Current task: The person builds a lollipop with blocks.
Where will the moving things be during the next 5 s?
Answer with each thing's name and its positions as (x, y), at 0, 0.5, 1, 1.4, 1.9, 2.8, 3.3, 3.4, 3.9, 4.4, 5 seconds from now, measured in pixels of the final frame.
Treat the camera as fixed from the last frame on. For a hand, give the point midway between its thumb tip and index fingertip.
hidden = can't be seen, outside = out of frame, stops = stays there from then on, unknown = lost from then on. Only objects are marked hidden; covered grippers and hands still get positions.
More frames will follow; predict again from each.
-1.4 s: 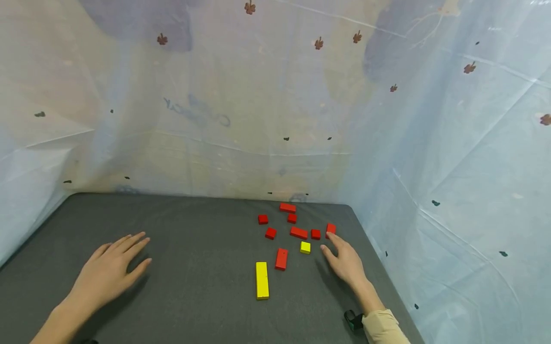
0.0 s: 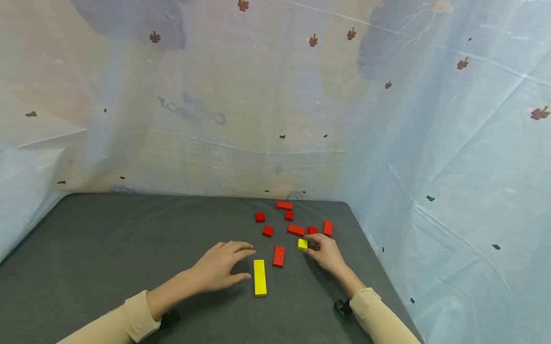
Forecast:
long yellow block: (260, 278) (260, 278) (261, 277) (258, 277) (243, 266) (220, 282) stops
small yellow square block: (302, 245) (303, 245) (302, 245) (301, 246) (285, 235) (237, 239) (228, 250) (227, 252) (223, 256) (221, 259) (221, 260)
left hand: (248, 267) (260, 281) (260, 284) (258, 282) (241, 270) (220, 288) (220, 289) (220, 290) (213, 294) stops
right hand: (301, 245) (300, 247) (300, 248) (299, 248) (282, 239) (233, 242) (224, 252) (223, 254) (219, 255) (219, 258) (218, 260)

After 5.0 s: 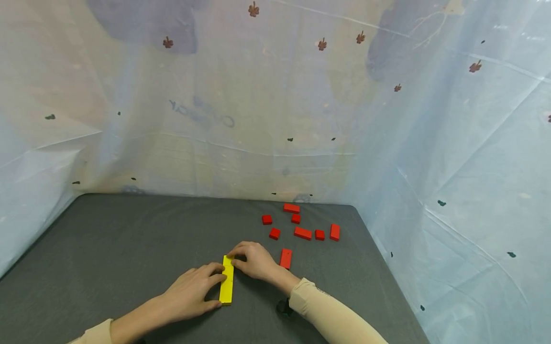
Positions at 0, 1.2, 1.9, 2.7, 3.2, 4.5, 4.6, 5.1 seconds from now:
red rectangular block: (286, 258) (286, 258) (285, 259) (283, 258) (268, 251) (230, 251) stops
right hand: (225, 261) (283, 253) (280, 260) (283, 262) (268, 252) (231, 251) stops

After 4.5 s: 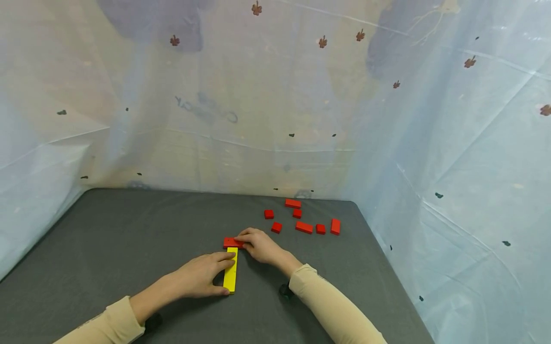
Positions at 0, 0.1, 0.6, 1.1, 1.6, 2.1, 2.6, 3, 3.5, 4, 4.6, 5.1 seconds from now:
small red square block: (276, 227) (276, 227) (276, 227) (276, 227) (276, 227) (276, 227) (276, 228) (276, 227) (269, 226) (252, 224) (233, 230) (231, 232)
right hand: (235, 243) (234, 244) (234, 245) (234, 246) (256, 231) (273, 223) (273, 227) (273, 229) (266, 226) (249, 225) (231, 230) unknown

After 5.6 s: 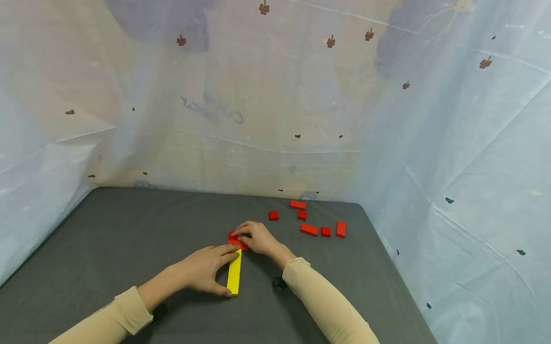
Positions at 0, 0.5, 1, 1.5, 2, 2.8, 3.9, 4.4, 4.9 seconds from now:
small red square block: (274, 216) (274, 216) (274, 216) (274, 216) (273, 216) (267, 218) (245, 234) (242, 235) hidden
right hand: (231, 238) (232, 237) (251, 224) (269, 214) (270, 217) (265, 220) (243, 235) (241, 236) unknown

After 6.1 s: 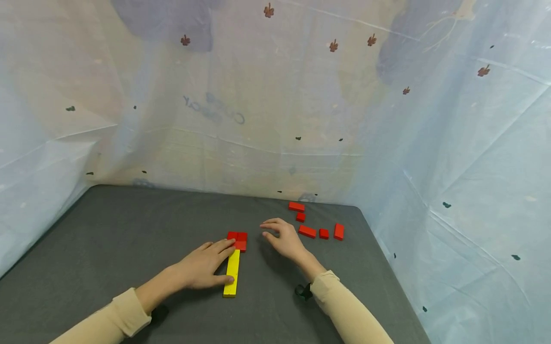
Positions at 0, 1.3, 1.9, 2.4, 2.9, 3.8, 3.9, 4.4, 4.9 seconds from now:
red rectangular block: (339, 231) (339, 231) (338, 232) (322, 225) (283, 217) (233, 220) (230, 222) (224, 227) (222, 230)
left hand: (231, 265) (229, 270) (229, 270) (230, 269) (230, 270) (230, 272) (230, 274) (230, 281) unknown
right hand: (258, 231) (330, 229) (332, 232) (317, 224) (276, 218) (227, 220) (224, 221) (218, 226) (217, 227)

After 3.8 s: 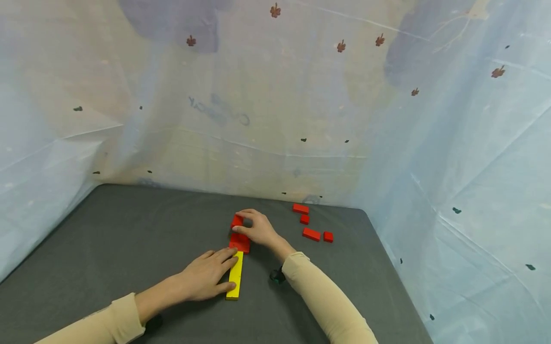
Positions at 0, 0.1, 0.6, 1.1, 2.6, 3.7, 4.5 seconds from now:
red rectangular block: (237, 222) (234, 223) (228, 229) stops
right hand: (231, 221) (228, 222) (222, 227) (221, 228) (222, 228) (266, 216) (310, 227)

